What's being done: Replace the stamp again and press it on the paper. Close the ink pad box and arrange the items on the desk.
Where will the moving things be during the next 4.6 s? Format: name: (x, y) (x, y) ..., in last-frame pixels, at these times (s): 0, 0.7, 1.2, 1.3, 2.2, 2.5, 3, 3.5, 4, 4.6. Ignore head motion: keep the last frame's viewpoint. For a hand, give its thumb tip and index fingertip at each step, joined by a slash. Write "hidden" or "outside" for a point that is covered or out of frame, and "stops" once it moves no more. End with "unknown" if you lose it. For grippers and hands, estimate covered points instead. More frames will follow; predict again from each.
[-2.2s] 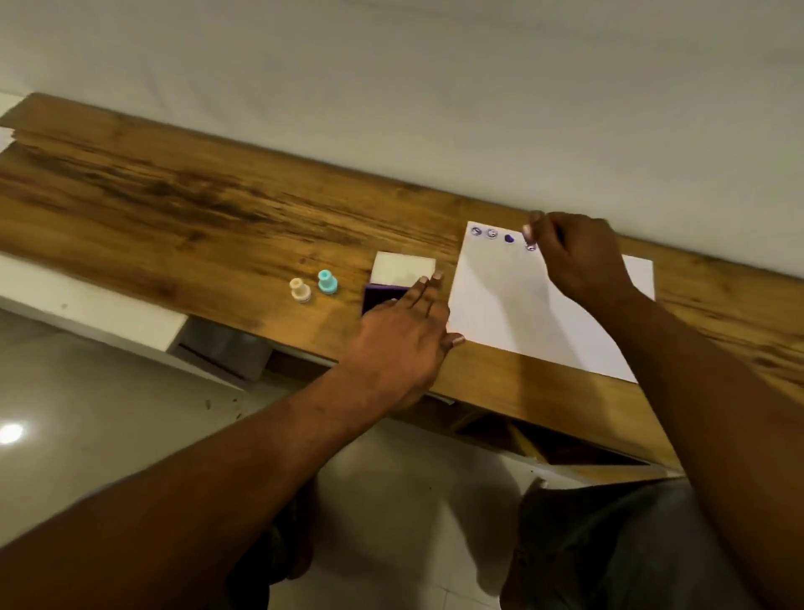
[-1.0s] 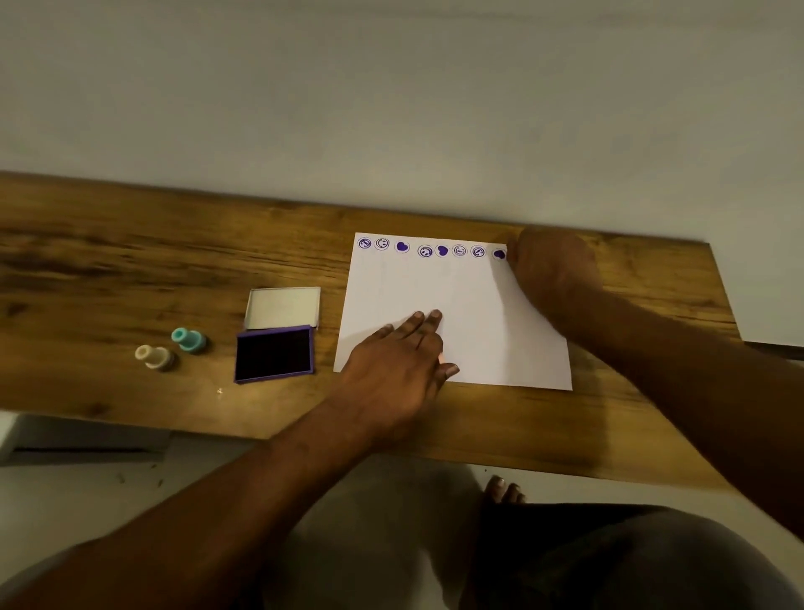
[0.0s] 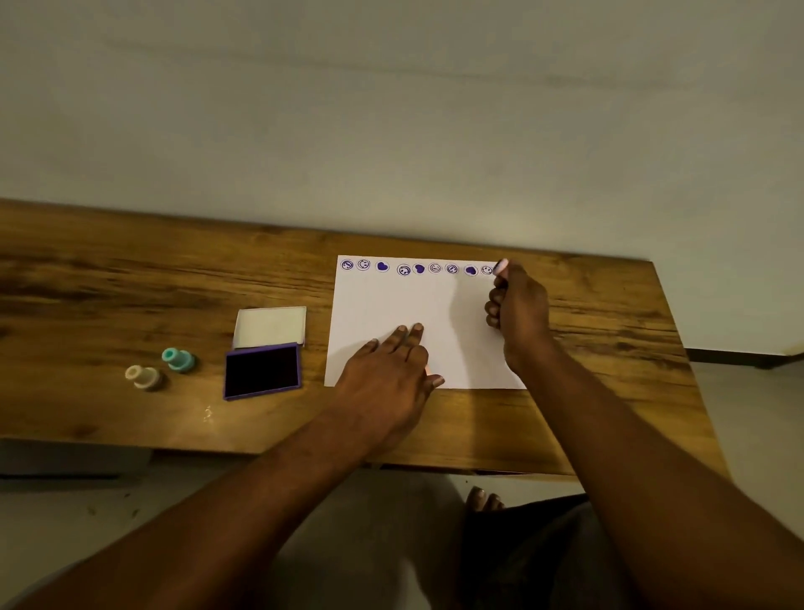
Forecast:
pink stamp: (500, 268) (415, 300) (382, 305) (376, 308) (229, 340) (175, 376) (154, 399) stops
purple ink pad box with white lid: (266, 352) (266, 352) (266, 352) (266, 352) (266, 352) (266, 352) (266, 352) (261, 352) (265, 367) (260, 368)
left hand: (437, 371)/(425, 341) (405, 318)/(387, 299) (380, 316)/(362, 293) (372, 317)/(355, 293) (238, 350)/(215, 331) (121, 377)/(89, 345) (69, 372)/(44, 359) (232, 428)/(223, 396) (291, 470)/(253, 396) (302, 500)/(254, 420)
right hand: (506, 267)/(495, 285) (417, 307)/(408, 292) (385, 311)/(374, 295) (379, 314)/(368, 299) (217, 346)/(222, 327) (158, 380)/(169, 356) (136, 407)/(150, 371) (251, 323)/(272, 291) (263, 335)/(284, 315) (254, 358)/(269, 318)

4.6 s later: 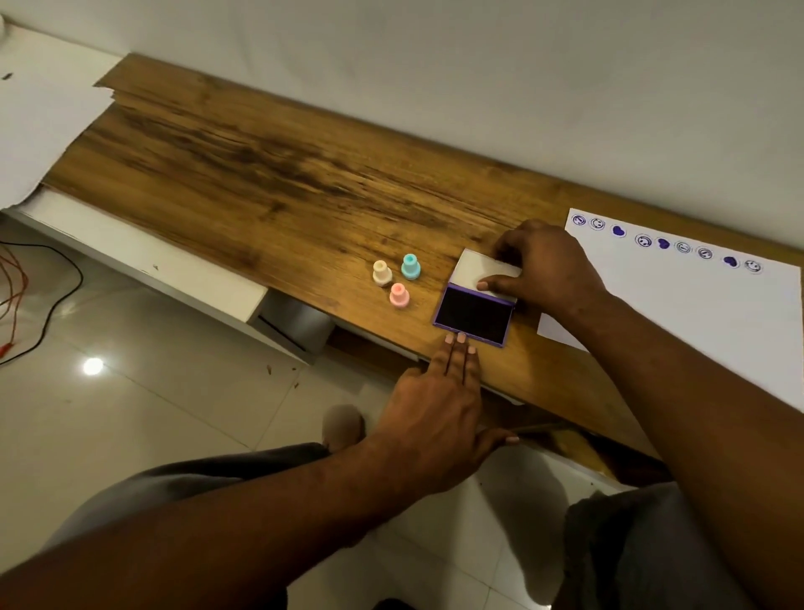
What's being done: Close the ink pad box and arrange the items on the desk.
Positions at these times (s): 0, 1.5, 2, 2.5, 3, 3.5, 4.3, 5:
purple ink pad box with white lid: (477, 297) (470, 306) (470, 307) (468, 308) (472, 300) (470, 293) (490, 228) (509, 187)
left hand: (513, 428)/(473, 341) (517, 423)/(474, 337) (517, 422)/(474, 335) (516, 419)/(473, 334) (519, 421)/(475, 334) (536, 439)/(489, 347) (546, 336)/(494, 257) (566, 286)/(511, 218)
right hand: (478, 285)/(494, 252) (465, 332)/(454, 288) (462, 324)/(453, 276) (462, 325)/(454, 282) (485, 312)/(450, 270) (448, 318)/(478, 263) (482, 264)/(476, 224) (493, 231)/(496, 195)

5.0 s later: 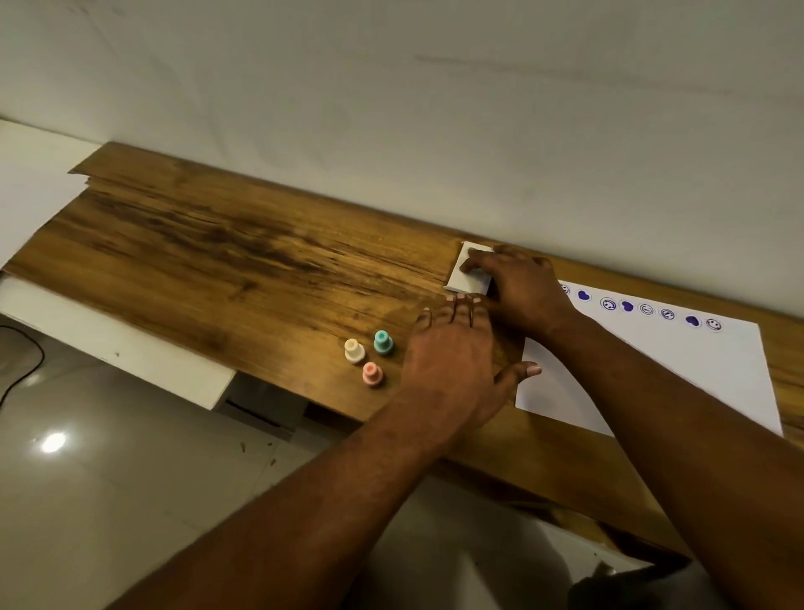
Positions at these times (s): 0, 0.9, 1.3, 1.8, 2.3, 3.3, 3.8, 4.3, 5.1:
pink stamp: (372, 374) (372, 374) (372, 374) (372, 374) (372, 374) (371, 373) (395, 323) (438, 257) (439, 258)
teal stamp: (383, 342) (383, 342) (388, 332) (394, 320) (446, 243) stops
left hand: (537, 361)/(478, 292) (523, 364)/(471, 296) (408, 290)/(370, 263) (350, 276)/(324, 268) (361, 271)/(335, 259) (332, 267)/(310, 260) (344, 266)/(317, 256) (354, 270)/(327, 259) (321, 245)/(314, 244)
right hand: (463, 301)/(464, 266) (473, 306)/(470, 267) (403, 336)/(387, 308) (391, 325)/(388, 306) (445, 244)/(455, 243) (376, 367)/(371, 334) (389, 332)/(394, 316) (436, 257)/(453, 258) (345, 357)/(344, 330)

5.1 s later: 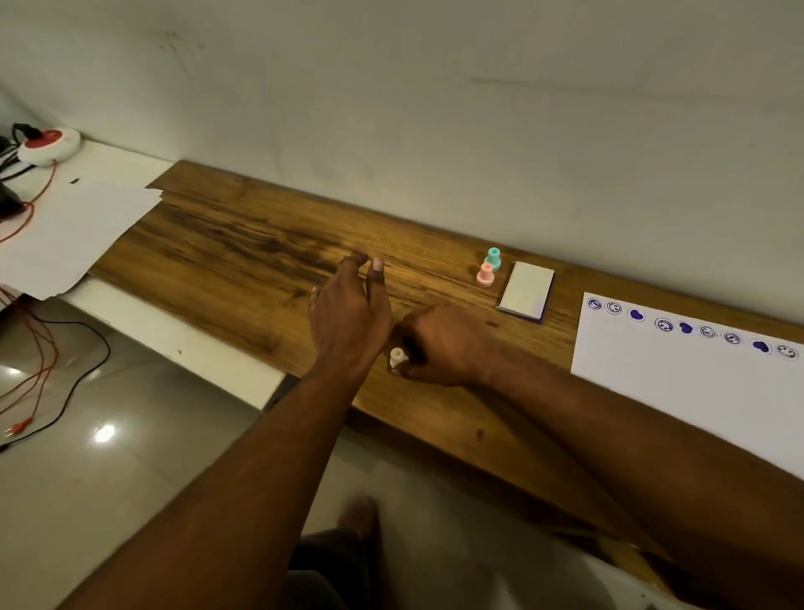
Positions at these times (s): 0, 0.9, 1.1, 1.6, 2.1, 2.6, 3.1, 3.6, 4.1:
cream stamp: (398, 360) (474, 292) (480, 294) stops
left hand: (376, 257)/(367, 257) (390, 260)/(382, 259) (394, 258)/(385, 256) (413, 262)/(401, 256) (496, 272)/(469, 248) (641, 437)/(620, 355) (642, 431)/(624, 356) (643, 428)/(621, 353) (647, 429)/(622, 349)
right hand: (392, 366)/(391, 340) (470, 280)/(492, 272) (502, 282)/(528, 250) (507, 319)/(530, 257) (560, 291)/(575, 253) (783, 456)/(803, 386) (774, 462)/(789, 400) (765, 458)/(787, 396) (765, 453)/(786, 391)

